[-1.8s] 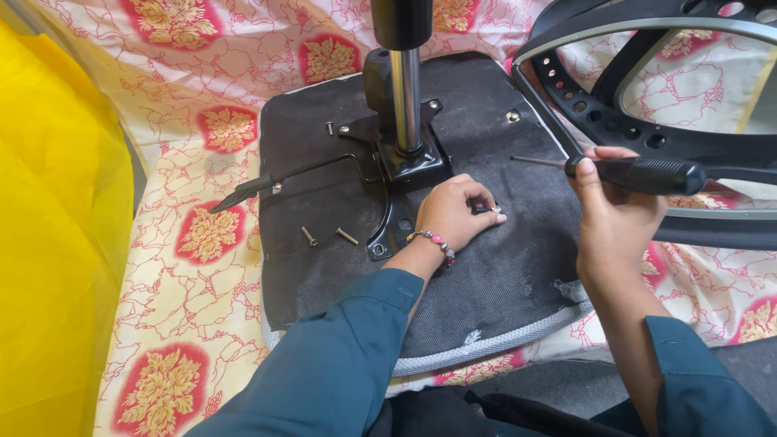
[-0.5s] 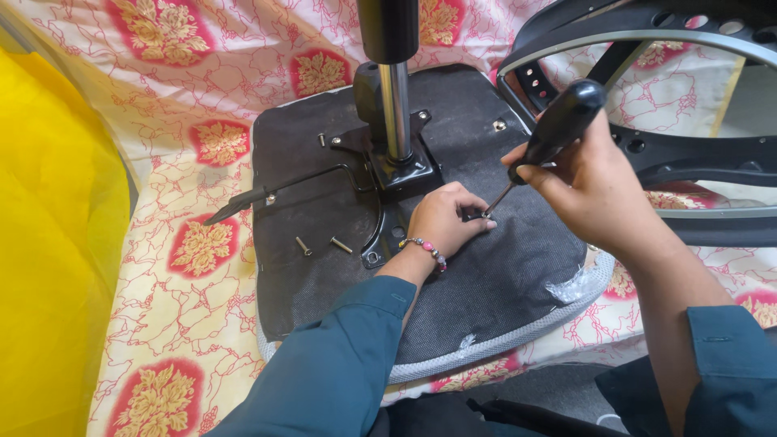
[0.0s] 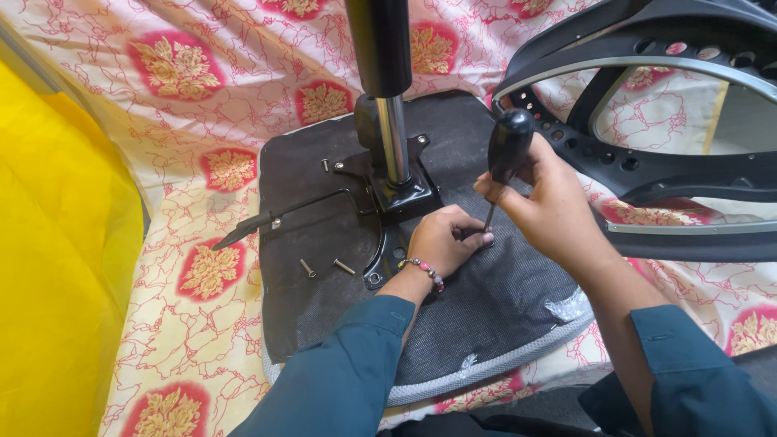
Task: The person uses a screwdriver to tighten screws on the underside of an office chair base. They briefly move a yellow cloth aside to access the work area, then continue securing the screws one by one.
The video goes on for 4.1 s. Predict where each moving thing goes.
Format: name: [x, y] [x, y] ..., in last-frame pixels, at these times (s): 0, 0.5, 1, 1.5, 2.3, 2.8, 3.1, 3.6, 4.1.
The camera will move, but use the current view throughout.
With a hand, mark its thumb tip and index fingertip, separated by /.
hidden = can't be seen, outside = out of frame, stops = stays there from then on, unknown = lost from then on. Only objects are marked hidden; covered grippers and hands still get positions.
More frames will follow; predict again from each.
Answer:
black-handled screwdriver: [503, 168] [510, 156] [497, 158] [486, 170] [492, 173] [492, 171] [491, 167] [482, 166] [489, 162]
right hand: [477, 184]/[495, 150] [490, 158]/[495, 139] [471, 163]/[484, 133] [472, 184]/[482, 146] [476, 171]/[509, 116] [496, 139]/[508, 98] [496, 138]/[501, 102] [490, 122]/[490, 103] [493, 106]/[496, 100]

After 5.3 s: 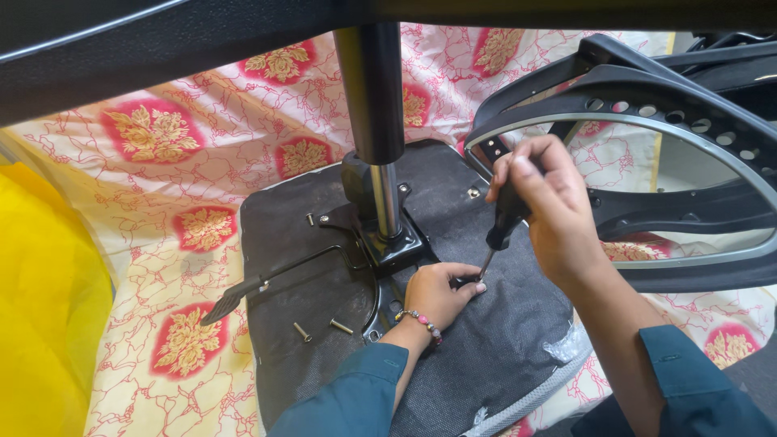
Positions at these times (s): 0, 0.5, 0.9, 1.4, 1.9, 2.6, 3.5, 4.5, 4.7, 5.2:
black-handled screwdriver: [505, 218] [509, 216] [500, 217] [493, 213] [494, 214] [572, 202] [550, 226] [599, 235] [604, 240] [594, 243]
right hand: [524, 162]/[517, 164] [572, 142]/[530, 152] [541, 156]/[501, 156] [475, 211]/[480, 196] [473, 235]/[479, 216] [536, 209]/[547, 202] [512, 239]/[523, 227] [557, 239]/[569, 231] [559, 244]/[571, 237] [549, 247]/[562, 239]

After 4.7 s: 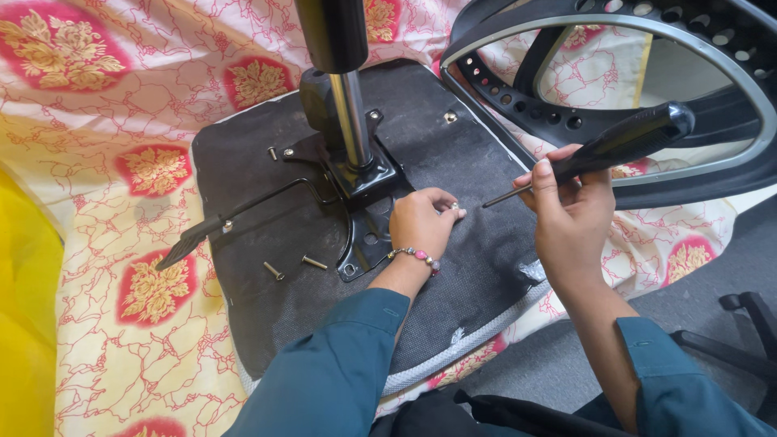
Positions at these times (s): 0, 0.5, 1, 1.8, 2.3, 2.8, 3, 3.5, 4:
black-handled screwdriver: [588, 158] [578, 161] [527, 152] [507, 146] [505, 142] [531, 154] [541, 158] [606, 155] [652, 159]
silver screw: [455, 208] [452, 207] [449, 209] [451, 209] [452, 208] [450, 207] [448, 205] [438, 180] [462, 183]
left hand: [460, 210]/[454, 205] [456, 210]/[451, 204] [453, 212]/[453, 200] [454, 213]/[454, 202] [464, 214]/[453, 204] [467, 213]/[451, 211] [468, 209]/[441, 215] [453, 179]/[447, 178] [456, 178]/[454, 175]
right hand: [541, 165]/[554, 157] [530, 169]/[544, 159] [485, 168]/[500, 155] [468, 166]/[483, 152] [474, 156]/[484, 138] [496, 164]/[508, 147] [510, 168]/[522, 151] [569, 156]/[592, 136] [614, 165]/[658, 130]

